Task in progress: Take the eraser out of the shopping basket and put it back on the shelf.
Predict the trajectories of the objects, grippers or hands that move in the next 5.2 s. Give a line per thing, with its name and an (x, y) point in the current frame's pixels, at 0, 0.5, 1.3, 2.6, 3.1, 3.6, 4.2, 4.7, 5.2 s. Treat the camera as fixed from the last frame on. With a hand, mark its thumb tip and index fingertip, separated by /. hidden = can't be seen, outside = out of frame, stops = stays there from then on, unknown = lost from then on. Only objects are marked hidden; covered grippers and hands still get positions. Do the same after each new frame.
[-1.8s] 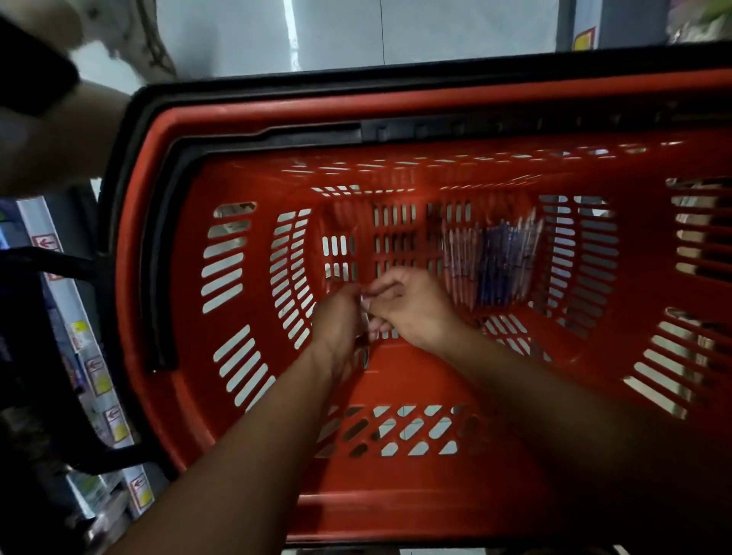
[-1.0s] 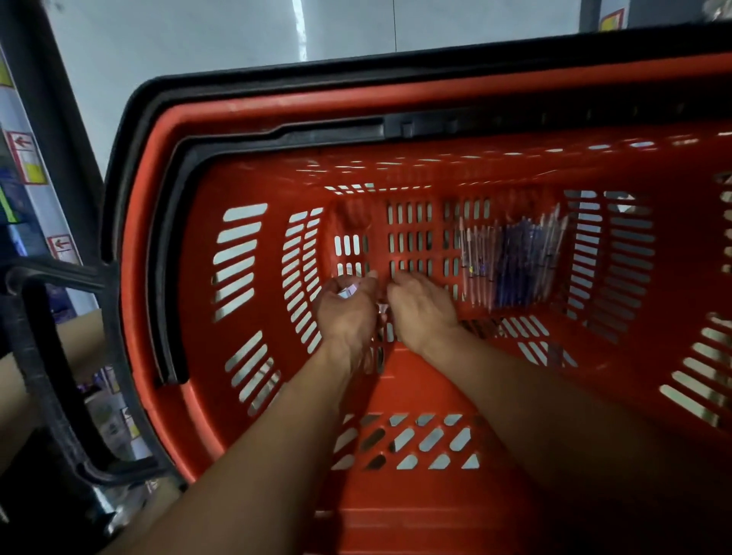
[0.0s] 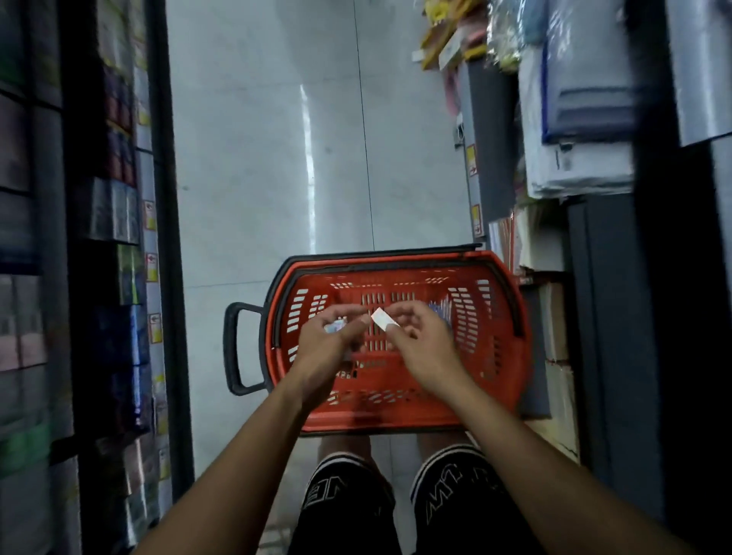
small white eraser with barcode: (384, 320) (487, 422) outside hidden hidden hidden hidden hidden hidden
bunch of small pastel erasers: (334, 326) (371, 422) outside hidden outside hidden hidden hidden hidden
left hand: (372, 319)/(368, 311) (454, 425)/(441, 371) outside unknown
right hand: (386, 325)/(385, 314) (475, 428)/(470, 393) outside unknown

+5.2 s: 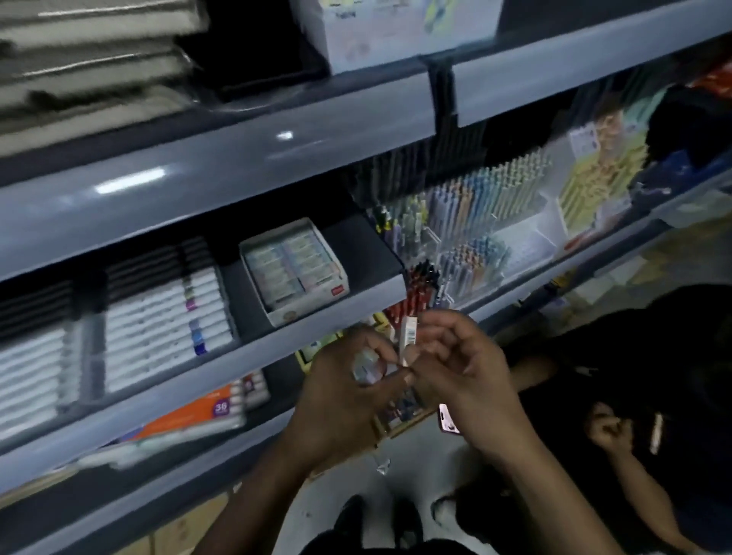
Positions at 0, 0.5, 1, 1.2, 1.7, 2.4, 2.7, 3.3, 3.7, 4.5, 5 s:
small white eraser with barcode: (408, 336) (298, 288) (279, 292) (275, 297) (276, 291) (276, 291) (276, 291) (276, 291) (276, 291) (276, 291) hidden
bunch of small pastel erasers: (367, 366) (263, 348) (250, 339) (248, 338) (239, 341) (246, 346) (214, 334) (229, 316) (244, 317) (232, 320) (257, 322)
small pastel eraser with barcode: hidden hidden hidden hidden hidden (266, 319) (279, 307) (294, 289) (307, 267) (312, 283) hidden
left hand: (412, 369)/(393, 366) (293, 329)/(287, 327) (268, 326)/(264, 314) (265, 325)/(265, 315) (280, 316)/(262, 329) (232, 304)/(257, 297) (240, 297)/(257, 313) (266, 290)/(269, 286) (270, 304)/(273, 300) (256, 308)/(264, 293) (255, 309)/(267, 282)
right hand: (409, 352)/(415, 320) (321, 296)/(312, 280) (312, 285)/(291, 284) (310, 292)/(287, 292) (304, 306)/(287, 294) (270, 330)/(264, 308) (285, 309)/(272, 299) (300, 304)/(287, 284) (317, 278)/(293, 244) (325, 297)/(314, 285) (317, 278)/(306, 274)

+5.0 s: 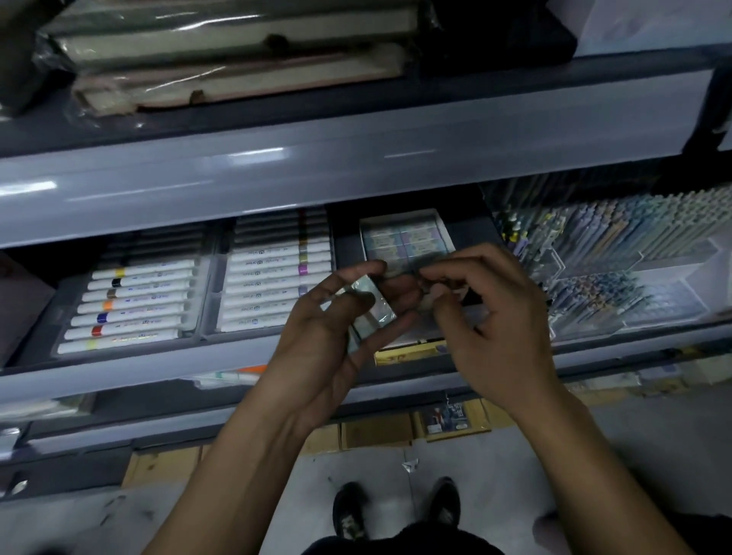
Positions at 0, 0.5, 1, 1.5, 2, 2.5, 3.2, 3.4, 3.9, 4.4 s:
bunch of small pastel erasers: (366, 311) (398, 328) (359, 317) (361, 326) (356, 324) (365, 313) (357, 338) (332, 302) (365, 301) (356, 309)
small pastel eraser with barcode: hidden (429, 295) (423, 284) (403, 243) (383, 239) (390, 237) stops
small pastel eraser with barcode: hidden hidden hidden hidden hidden hidden (385, 295) (395, 287) (430, 261) (426, 239)
left hand: (368, 297)/(385, 272) (405, 293)/(420, 278) (397, 294)/(393, 281) (386, 308)/(386, 293) (383, 306)/(386, 294) (366, 305)/(381, 270) (361, 273)/(386, 277) (362, 272)/(376, 274) (397, 276)/(408, 282) (379, 288)/(391, 288)
right hand: (442, 284)/(429, 275) (435, 303)/(421, 274) (439, 289)/(437, 278) (391, 249)/(399, 229) (396, 238)/(390, 239) (421, 272)/(411, 272) (410, 292)/(400, 277) (422, 281)/(411, 270) (422, 269)/(434, 234) (429, 251)/(431, 235)

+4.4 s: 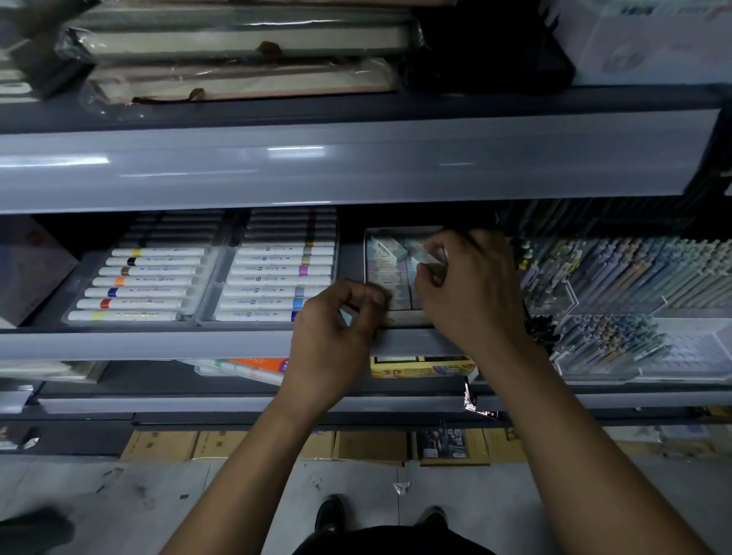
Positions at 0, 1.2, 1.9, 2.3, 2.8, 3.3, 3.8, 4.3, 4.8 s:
small pastel eraser with barcode: hidden (398, 291) (403, 277) (399, 275) (397, 278) hidden hidden hidden hidden
left hand: (372, 298)/(384, 300) (377, 274)/(397, 283) (363, 302)/(385, 297) (361, 306)/(384, 305) (287, 365)/(308, 367) outside outside outside outside
right hand: (429, 268)/(433, 252) (402, 301)/(397, 277) (409, 289)/(408, 271) (406, 282)/(418, 281) (367, 337)/(360, 332) outside outside outside outside

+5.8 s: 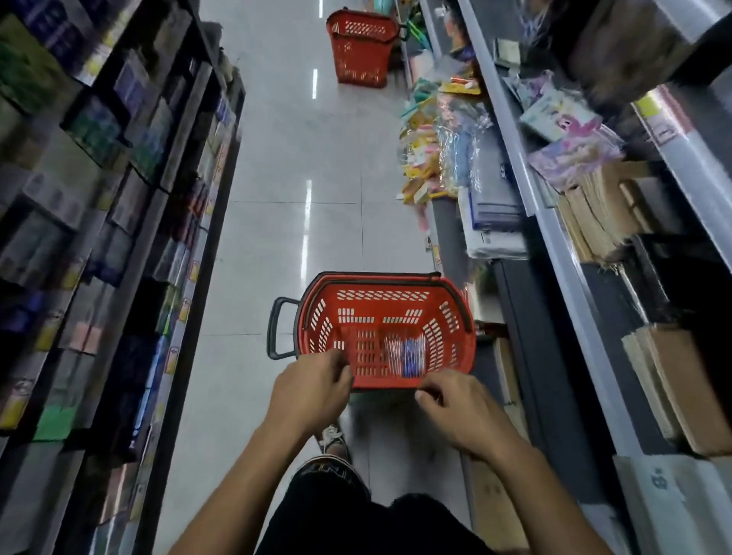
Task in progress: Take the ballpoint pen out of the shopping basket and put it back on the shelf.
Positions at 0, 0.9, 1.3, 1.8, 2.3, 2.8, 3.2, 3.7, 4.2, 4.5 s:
bunch of pink and blue ballpoint pens: hidden hidden hidden hidden (365, 344) (370, 343) (375, 341) (375, 344) stops
left hand: (347, 362)/(337, 378) (378, 320)/(378, 327) (373, 345)/(376, 350) (376, 344)/(379, 348) (368, 346)/(375, 348) (376, 342)/(379, 346) (381, 332)/(385, 348) (381, 335)/(386, 348) (385, 338)/(387, 345) (390, 341)/(390, 347)
right hand: (417, 390)/(420, 393) (419, 341)/(416, 343) (399, 357)/(402, 361) (391, 354)/(394, 359) (396, 350)/(400, 357) (385, 348)/(388, 352) (410, 348)/(409, 354) (410, 351)/(413, 358) (407, 348)/(405, 353) (412, 349)/(416, 355)

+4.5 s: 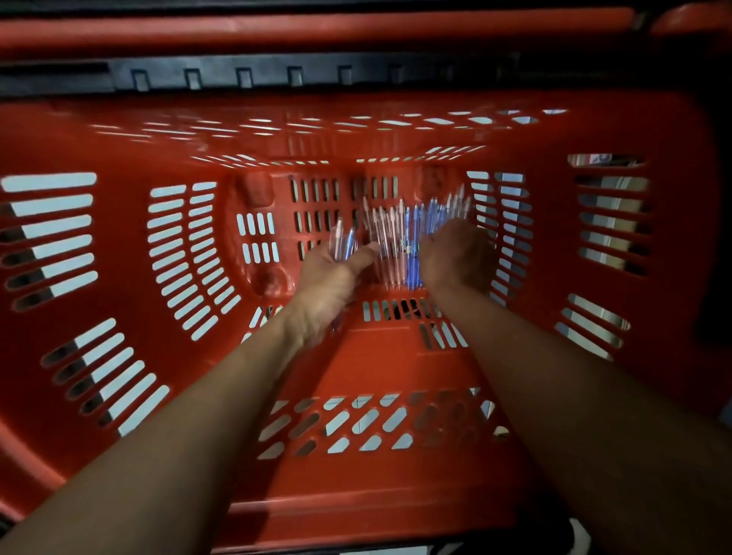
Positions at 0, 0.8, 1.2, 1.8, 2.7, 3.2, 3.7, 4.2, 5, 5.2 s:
bunch of pink and blue ballpoint pens: (342, 261) (353, 263) (347, 264) (355, 263) (349, 265) (364, 293) hidden hidden hidden hidden
pale pink ballpoint pen: hidden hidden hidden hidden (461, 217) (488, 270) hidden hidden hidden hidden
left hand: (377, 242)/(376, 253) (386, 226)/(374, 242) (375, 229)/(368, 236) (370, 224)/(372, 247) (385, 241)/(382, 252) (412, 256)/(415, 268) unknown
right hand: (434, 231)/(441, 243) (460, 234)/(451, 245) (468, 238)/(479, 242) (437, 238)/(425, 242) (451, 228)/(453, 250) (491, 267)/(485, 305) unknown

